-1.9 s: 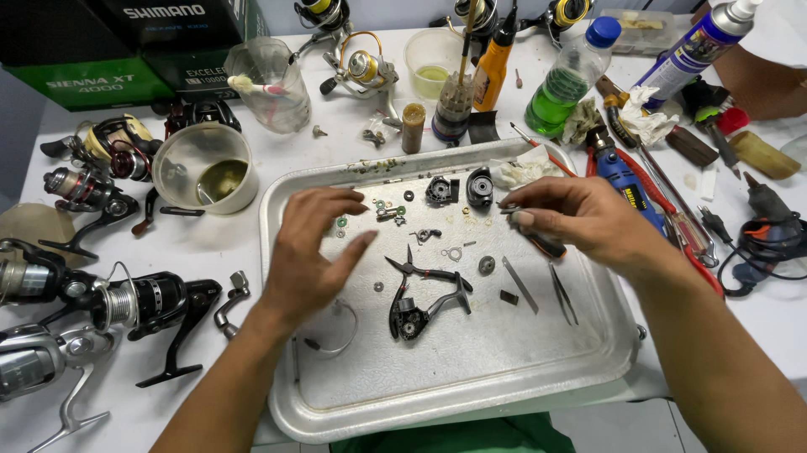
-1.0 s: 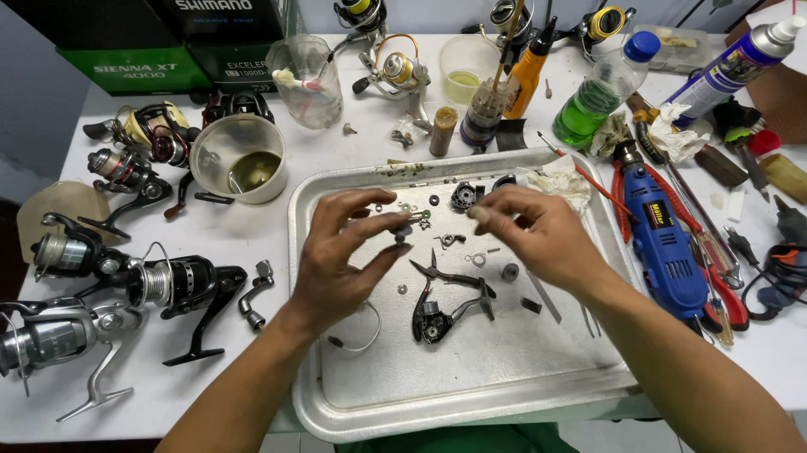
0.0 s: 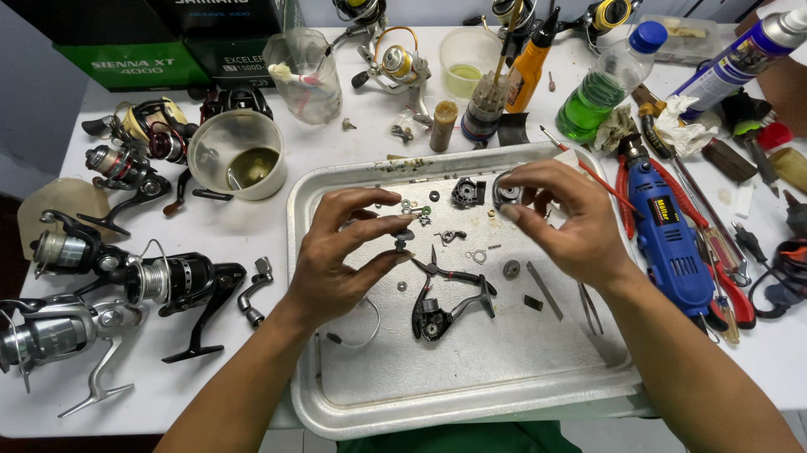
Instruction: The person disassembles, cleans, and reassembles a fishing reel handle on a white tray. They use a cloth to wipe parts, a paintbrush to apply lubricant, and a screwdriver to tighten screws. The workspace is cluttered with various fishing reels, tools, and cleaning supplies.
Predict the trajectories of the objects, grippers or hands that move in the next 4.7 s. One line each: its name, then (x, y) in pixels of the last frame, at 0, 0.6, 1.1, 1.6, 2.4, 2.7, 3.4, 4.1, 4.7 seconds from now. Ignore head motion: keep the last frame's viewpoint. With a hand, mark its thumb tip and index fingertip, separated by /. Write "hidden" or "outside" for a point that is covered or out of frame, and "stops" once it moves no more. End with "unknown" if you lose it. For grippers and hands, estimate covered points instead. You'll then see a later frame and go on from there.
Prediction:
small dark gear with shaft: (402, 237) (392, 235) (390, 237) (374, 218) (390, 234) (413, 253) (425, 271) (421, 270) (422, 280)
left hand: (408, 252)/(409, 217) (400, 247)/(396, 210) (397, 246)/(392, 210) (383, 230)/(378, 198) (395, 240)/(399, 216) (415, 256)/(423, 235) (423, 277)/(436, 254) (420, 276)/(431, 248) (423, 286)/(435, 256)
right hand: (503, 208)/(502, 183) (410, 233)/(396, 222) (409, 229)/(394, 221) (456, 215)/(448, 204) (475, 259)/(471, 252) (480, 265)/(479, 259) (443, 256)/(440, 266) (441, 269)/(434, 272) (440, 273)/(435, 272)

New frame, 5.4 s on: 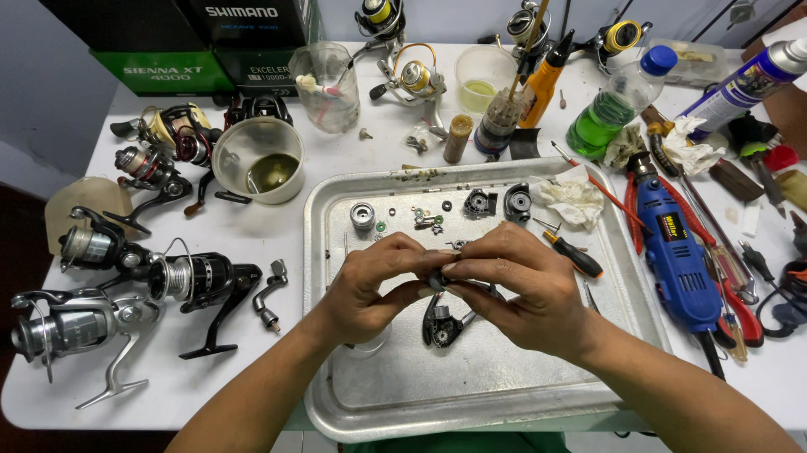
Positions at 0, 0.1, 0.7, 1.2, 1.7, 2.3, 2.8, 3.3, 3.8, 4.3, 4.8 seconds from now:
left hand: (436, 287)/(448, 253) (437, 293)/(450, 248) (439, 297)/(451, 248) (438, 295)/(449, 246) (439, 297)/(449, 259) (437, 296)/(445, 271) (440, 301)/(441, 265) (437, 296)/(436, 267) (435, 289)/(437, 269) (434, 284)/(435, 258) (440, 285)/(441, 263)
right hand: (451, 281)/(449, 274) (450, 285)/(447, 277) (450, 292)/(447, 281) (454, 290)/(453, 279) (456, 288)/(452, 279) (461, 288)/(451, 276) (458, 284)/(446, 270) (452, 280)/(443, 265) (454, 277)/(444, 262) stops

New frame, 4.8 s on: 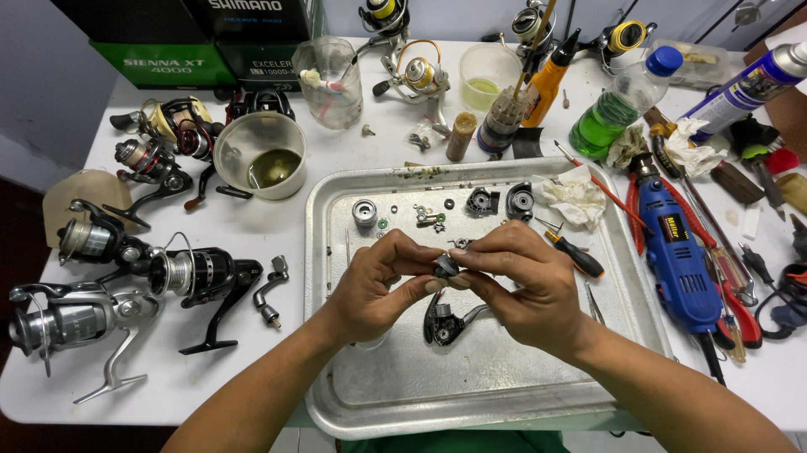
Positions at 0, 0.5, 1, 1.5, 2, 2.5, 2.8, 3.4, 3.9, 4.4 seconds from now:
small dark gear with shaft: (446, 266) (447, 267) (444, 267) (445, 271) (445, 270) (434, 253) (439, 262) (444, 266) (444, 266) (448, 272)
small wire ring clip: hidden hidden hidden hidden hidden (490, 264) (471, 251) hidden hidden hidden
left hand: (445, 283)/(447, 260) (444, 287)/(443, 260) (439, 284)/(442, 256) (439, 286)/(443, 261) (435, 283)/(441, 260) (427, 258)/(440, 233) (435, 268)/(446, 247) (434, 272)/(447, 246) (433, 278)/(445, 242) (452, 288)/(459, 249)
right hand: (457, 271)/(455, 257) (458, 272)/(458, 258) (455, 278)/(452, 265) (456, 279)/(455, 267) (451, 274)/(453, 269) (499, 258)/(499, 244) (471, 252)/(466, 242) (454, 262)/(459, 260) (451, 267)/(456, 268) (458, 276)/(459, 274)

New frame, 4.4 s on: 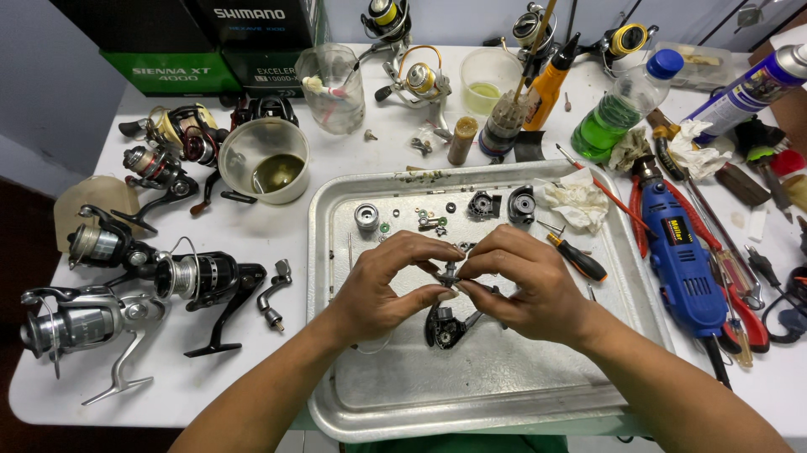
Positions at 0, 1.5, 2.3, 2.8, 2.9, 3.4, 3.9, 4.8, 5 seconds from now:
small dark gear with shaft: (448, 276) (408, 238) (413, 238) (415, 244) (417, 244) (424, 250) (423, 250) (424, 260) (423, 260)
thin red paintbrush: (603, 187) (603, 187) (612, 173) (587, 156) (593, 120) (533, 104) (560, 93) (544, 229) (547, 224)
left hand: (452, 291)/(458, 252) (414, 254)/(409, 218) (415, 251)/(417, 220) (419, 258)/(417, 230) (421, 258)/(421, 230) (426, 256)/(432, 234) (427, 259)/(426, 232) (426, 263)/(429, 244) (426, 264)/(430, 244)
right hand: (457, 279)/(458, 278) (555, 124)/(560, 124) (628, 200)/(630, 186) (580, 193)/(569, 156) (573, 131)/(575, 120) (530, 101)/(523, 98) (559, 82)/(557, 93) (575, 213)/(556, 219) (575, 211)/(560, 216)

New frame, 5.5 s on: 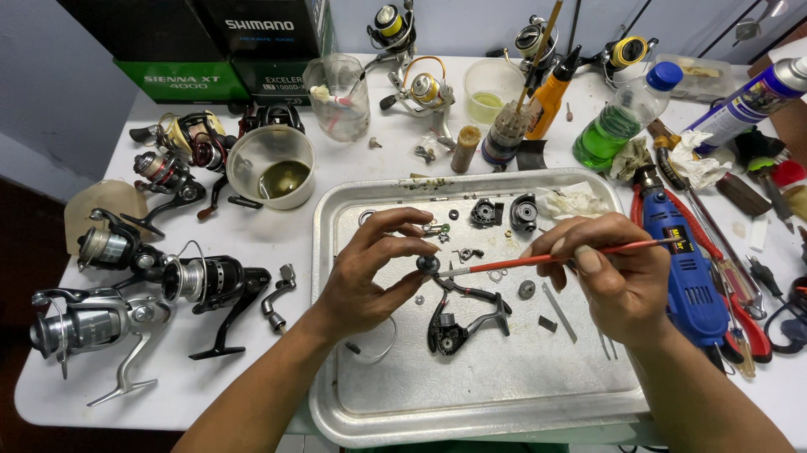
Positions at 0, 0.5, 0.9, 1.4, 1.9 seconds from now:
thin red paintbrush: (557, 257) (581, 174) (527, 125) (595, 157) (547, 251)
right hand: (579, 250)/(564, 253) (589, 170)/(573, 170) (532, 125)/(519, 122) (609, 144)/(589, 155) (557, 243)/(536, 244)

